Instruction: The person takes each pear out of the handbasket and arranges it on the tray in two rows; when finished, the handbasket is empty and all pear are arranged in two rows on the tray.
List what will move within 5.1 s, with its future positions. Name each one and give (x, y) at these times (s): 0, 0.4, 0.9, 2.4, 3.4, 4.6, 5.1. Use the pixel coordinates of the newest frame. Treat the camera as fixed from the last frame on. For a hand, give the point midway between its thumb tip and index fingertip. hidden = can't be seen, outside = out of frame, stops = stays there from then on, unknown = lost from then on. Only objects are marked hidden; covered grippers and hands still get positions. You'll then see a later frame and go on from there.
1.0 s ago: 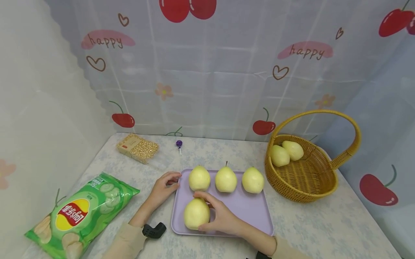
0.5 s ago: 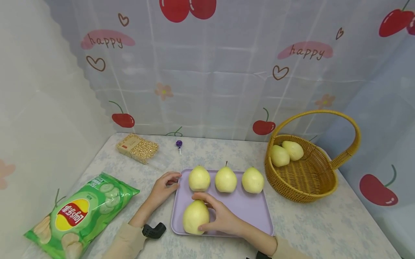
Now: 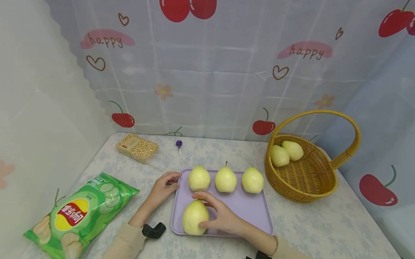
right hand: (198, 208) (206, 195) (239, 167) (288, 143) (284, 149) (281, 153) (286, 148)

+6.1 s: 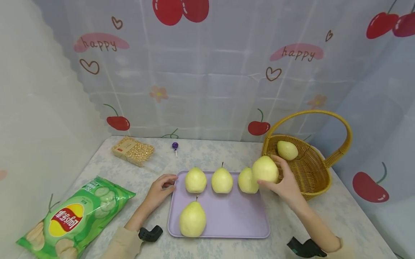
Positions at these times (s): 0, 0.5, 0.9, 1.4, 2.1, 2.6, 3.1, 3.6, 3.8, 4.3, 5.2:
pale yellow pear: (265, 170) (238, 196) (227, 209) (225, 214) stops
right hand: (267, 167) (238, 193) (228, 205) (226, 209) (225, 209) (224, 209) (224, 209) (224, 210) (227, 204) (264, 156) (294, 133)

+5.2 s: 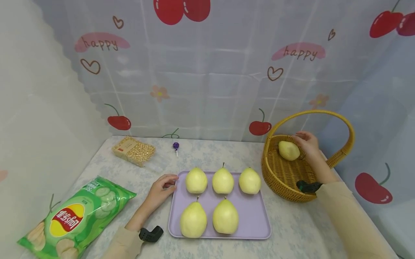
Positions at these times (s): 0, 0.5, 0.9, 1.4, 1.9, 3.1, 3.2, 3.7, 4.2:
pale yellow pear: (289, 150) (289, 150) (289, 151) (288, 151) (288, 152) (289, 150) (290, 148) (297, 142) (293, 155)
right hand: (295, 133) (294, 135) (294, 138) (295, 139) (294, 143) (294, 142) (296, 140) (303, 134) (297, 146)

